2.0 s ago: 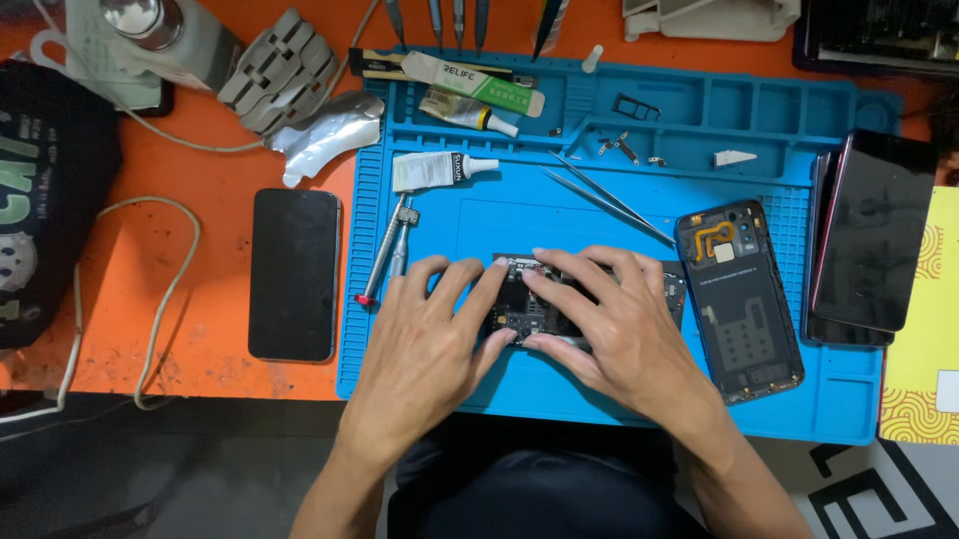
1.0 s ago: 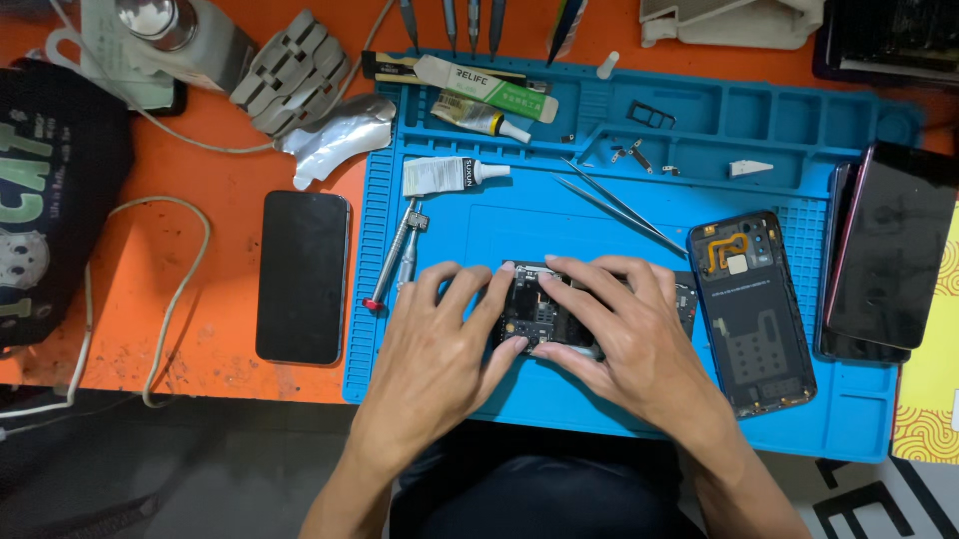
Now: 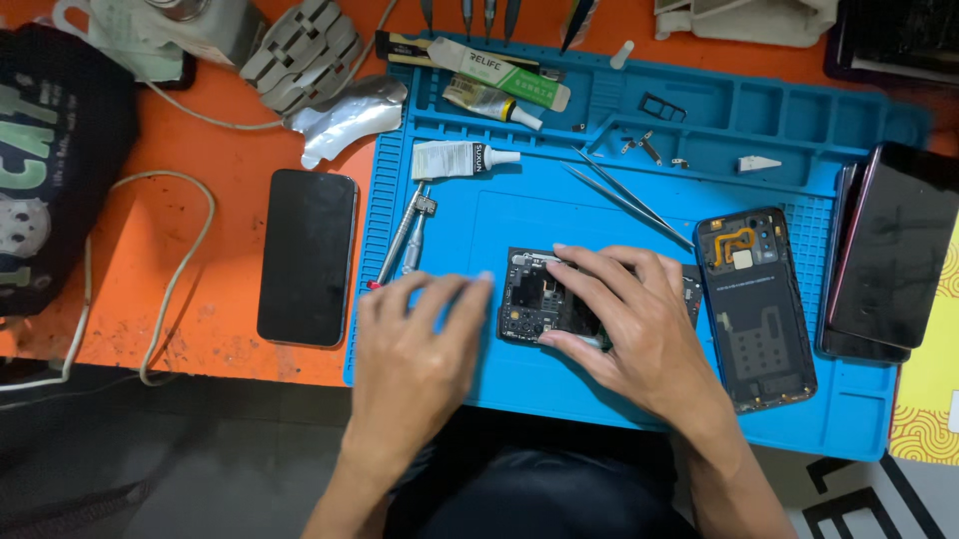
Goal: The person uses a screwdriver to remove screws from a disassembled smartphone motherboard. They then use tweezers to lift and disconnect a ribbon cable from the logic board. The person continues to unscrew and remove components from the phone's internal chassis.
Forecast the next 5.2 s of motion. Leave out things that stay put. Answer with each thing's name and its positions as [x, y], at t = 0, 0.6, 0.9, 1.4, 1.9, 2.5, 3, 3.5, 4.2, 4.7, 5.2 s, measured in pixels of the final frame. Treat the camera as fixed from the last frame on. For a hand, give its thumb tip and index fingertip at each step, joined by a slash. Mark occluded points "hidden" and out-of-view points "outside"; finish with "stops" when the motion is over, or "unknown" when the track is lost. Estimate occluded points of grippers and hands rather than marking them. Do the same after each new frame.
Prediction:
silver screwdriver with black cap: [414, 246] [436, 270] [508, 296] [509, 258] [487, 200] [472, 204] [459, 203] [420, 191] [450, 205] [476, 214] [473, 215]
small metal bracket: [426, 207] [462, 223] [575, 271] hidden hidden [535, 218] [519, 211] [486, 190] [529, 211] [544, 222] [542, 222]
left hand: [475, 309]/[479, 282] [428, 289]/[413, 296] [498, 305]/[491, 299] [522, 264]/[489, 219] [496, 197]/[465, 154] [484, 202]/[455, 171] [469, 199]/[439, 171] [429, 183]/[392, 157] [464, 200]/[427, 168] [486, 213]/[457, 180] [485, 213]/[458, 177]
right hand: [538, 341]/[551, 260] [551, 326]/[563, 263] [583, 296]/[610, 238] [593, 278]/[584, 267] [546, 229]/[551, 220] [544, 218]/[531, 200] [529, 216]/[516, 195] [522, 212]/[515, 166] [563, 215]/[563, 164] [546, 224]/[546, 209] [546, 227]/[551, 215]

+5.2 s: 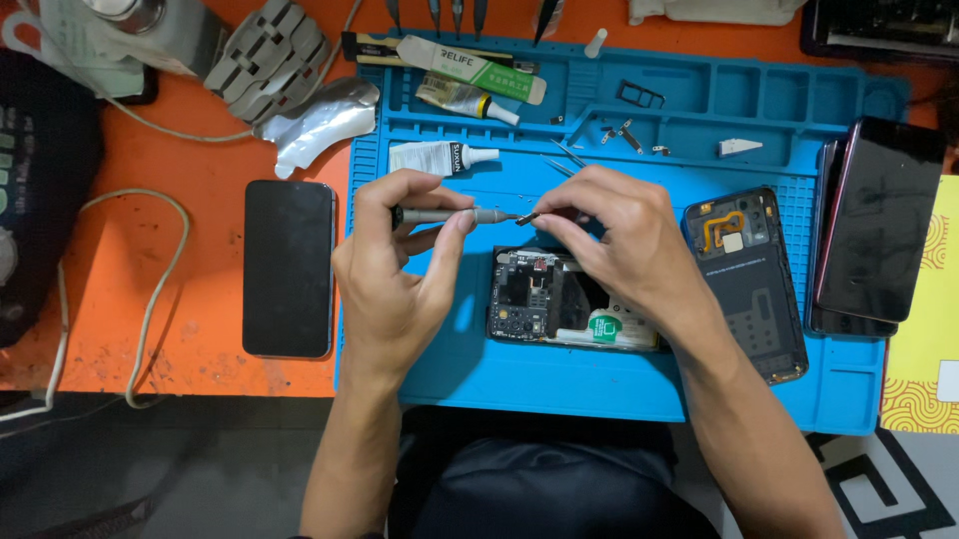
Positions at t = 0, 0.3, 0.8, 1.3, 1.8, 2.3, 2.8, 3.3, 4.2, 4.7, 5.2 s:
silver screwdriver with black cap: [454, 217] [445, 214] [450, 268] [456, 268] [462, 274] [443, 264] [435, 265] [444, 268] [454, 265] [454, 270] [425, 266]
small metal bracket: [526, 219] [522, 217] [543, 263] [544, 253] [541, 247] [514, 225] [506, 226] [527, 246] [530, 247] [531, 248] [498, 231]
left hand: [466, 215]/[436, 180] [457, 210]/[423, 178] [454, 268]/[417, 247] [469, 275]/[430, 252] [478, 281]/[442, 265] [457, 272]/[418, 262] [447, 267]/[411, 254] [454, 271]/[419, 254] [467, 268]/[429, 247] [468, 269]/[429, 262] [436, 266]/[400, 262]
right hand: [530, 223]/[534, 212] [539, 222]/[538, 193] [561, 294]/[560, 240] [551, 262]/[549, 246] [556, 245]/[550, 238] [535, 211]/[535, 196] [561, 214]/[559, 193] [525, 264]/[526, 224] [541, 240]/[540, 244] [538, 243]/[541, 243] [519, 217]/[527, 213]

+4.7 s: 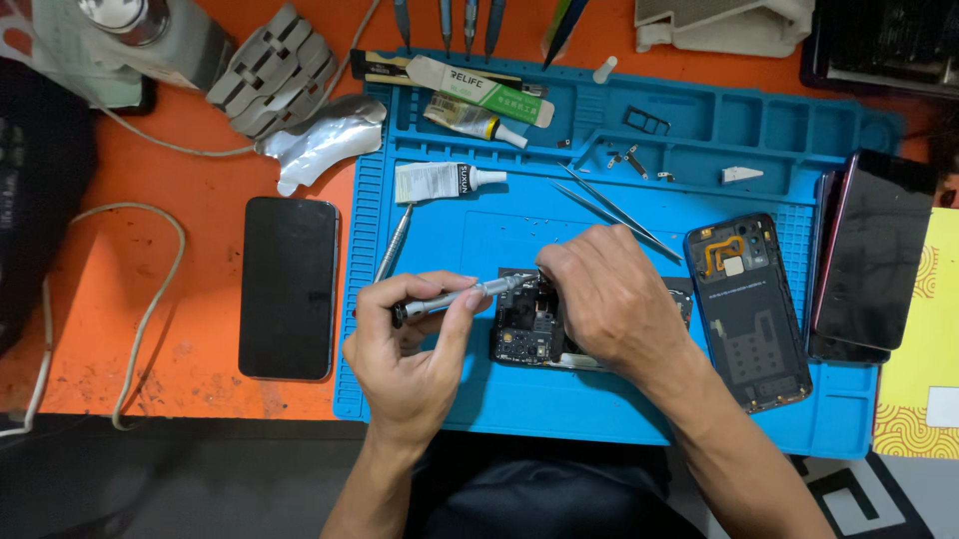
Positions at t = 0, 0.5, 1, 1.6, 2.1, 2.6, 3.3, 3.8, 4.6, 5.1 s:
silver screwdriver with black cap: [460, 296] [431, 291] [429, 292] [438, 291] [441, 291] [495, 332] [501, 345] [491, 347] [494, 316] [470, 325]
small metal bracket: [538, 274] [505, 257] [504, 261] [515, 264] [518, 272] [593, 330] [590, 327] [573, 311] [554, 263] [533, 270]
left hand: [474, 295]/[435, 288] [441, 291]/[405, 287] [442, 291]/[405, 284] [448, 293]/[415, 283] [446, 288]/[415, 279] [487, 333]/[453, 317] [502, 356]/[463, 343] [495, 360]/[464, 341] [500, 331]/[470, 310] [480, 332]/[449, 313]
right hand: [543, 268]/[546, 268] [524, 241]/[532, 237] [557, 228]/[564, 218] [558, 240]/[557, 210] [605, 227]/[591, 204] [590, 334]/[599, 315] [598, 326]/[598, 319] [590, 309]/[577, 304] [553, 259]/[569, 239] [541, 273]/[534, 255]

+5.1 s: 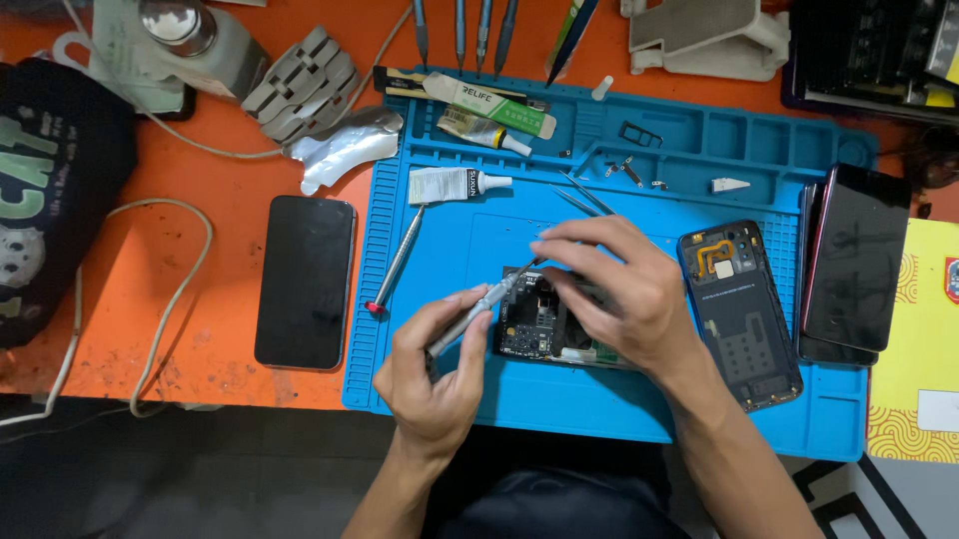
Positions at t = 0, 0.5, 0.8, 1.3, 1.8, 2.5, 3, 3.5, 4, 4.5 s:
silver screwdriver with black cap: [478, 310] [470, 305] [465, 302] [464, 303] [480, 329] [492, 329] [494, 324] [494, 321] [493, 313] [467, 294]
small metal bracket: [536, 260] [525, 255] [520, 255] [526, 259] [579, 310] [591, 307] [581, 313] [552, 327] [554, 315] [556, 281]
left hand: [487, 318]/[459, 298] [479, 314]/[451, 294] [472, 312]/[443, 292] [472, 313]/[440, 288] [476, 330]/[437, 307] [497, 327]/[450, 307] [501, 319]/[454, 303] [525, 315]/[484, 283] [525, 308]/[486, 284] [478, 284]/[441, 270]
right hand: [543, 265]/[537, 247] [558, 253]/[559, 246] [557, 258]/[541, 252] [575, 249]/[567, 241] [584, 324]/[594, 303] [594, 315]/[599, 305] [593, 312]/[586, 307] [571, 336]/[563, 322] [568, 323]/[563, 313] [568, 252]/[571, 259]

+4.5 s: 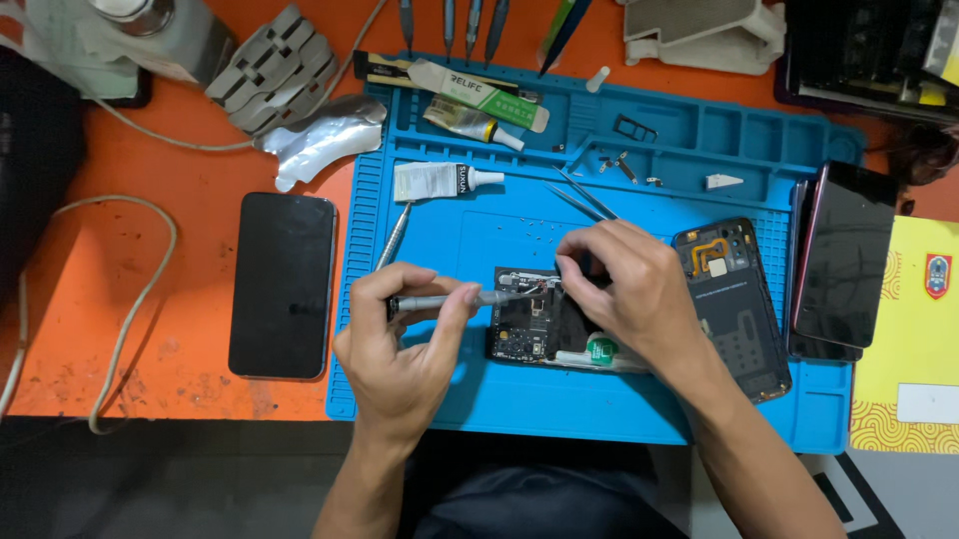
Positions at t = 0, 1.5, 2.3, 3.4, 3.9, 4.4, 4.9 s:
silver screwdriver with black cap: [460, 301] [503, 337] [507, 352] [511, 351] [485, 335] [478, 323] [472, 314]
small metal bracket: [551, 284] [611, 353] [607, 344] [595, 347] [576, 345] [558, 308] [550, 295]
left hand: [471, 290]/[432, 276] [503, 325]/[454, 315] [509, 353]/[462, 340] [513, 356]/[475, 343] [493, 326]/[455, 313] [485, 321]/[450, 307] [479, 312]/[444, 302]
right hand: [562, 252]/[565, 259] [614, 348]/[618, 341] [580, 356]/[610, 326] [603, 357]/[602, 354] [595, 352]/[591, 347] [579, 320]/[582, 309] [581, 245]/[579, 229]

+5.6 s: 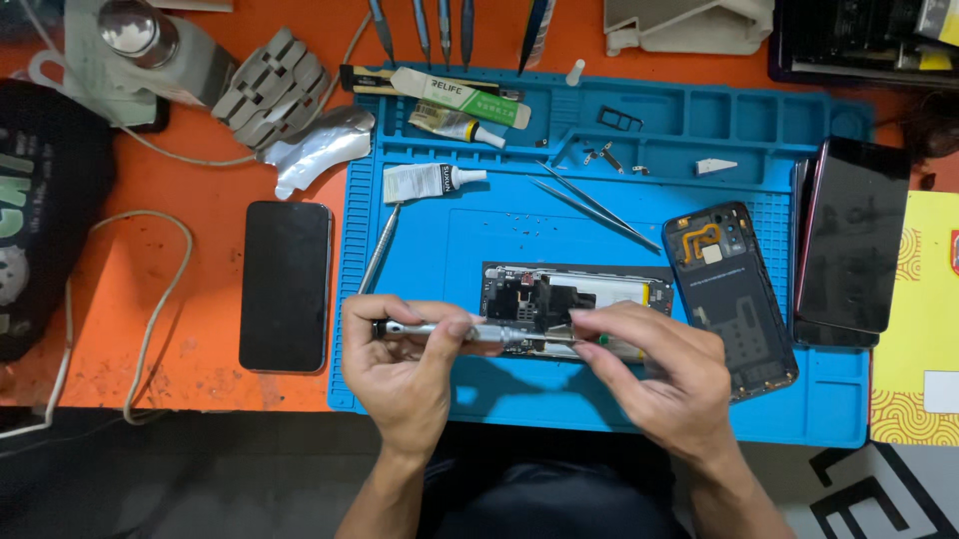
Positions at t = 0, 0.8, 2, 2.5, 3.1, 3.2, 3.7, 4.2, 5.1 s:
silver screwdriver with black cap: [468, 332] [489, 360] [439, 304] [410, 317] [488, 337] [530, 338] [584, 337] [544, 345] [528, 339]
small metal bracket: [569, 340] [587, 366] [532, 282] [504, 313] [577, 338] [617, 346] [662, 353] [630, 360] [611, 356]
phone back cover with orange ribbon cable: [730, 299] [730, 299] [730, 299] [730, 299] [730, 299] [730, 299] [748, 307] [813, 272] [730, 275]
left hand: [459, 316]/[413, 319] [484, 348]/[435, 350] [440, 310]/[387, 291] [418, 315]/[349, 298] [498, 339]/[448, 302] [540, 346]/[497, 301] [587, 338]/[555, 289] [551, 347]/[513, 297] [536, 339]/[493, 292]
right hand: [574, 347]/[582, 316] [585, 375]/[597, 348] [567, 357]/[585, 299] [544, 382]/[542, 330] [706, 348]/[736, 317] [699, 351]/[730, 325] [721, 355]/[731, 361] [832, 350]/[828, 365] [752, 333]/[722, 334]

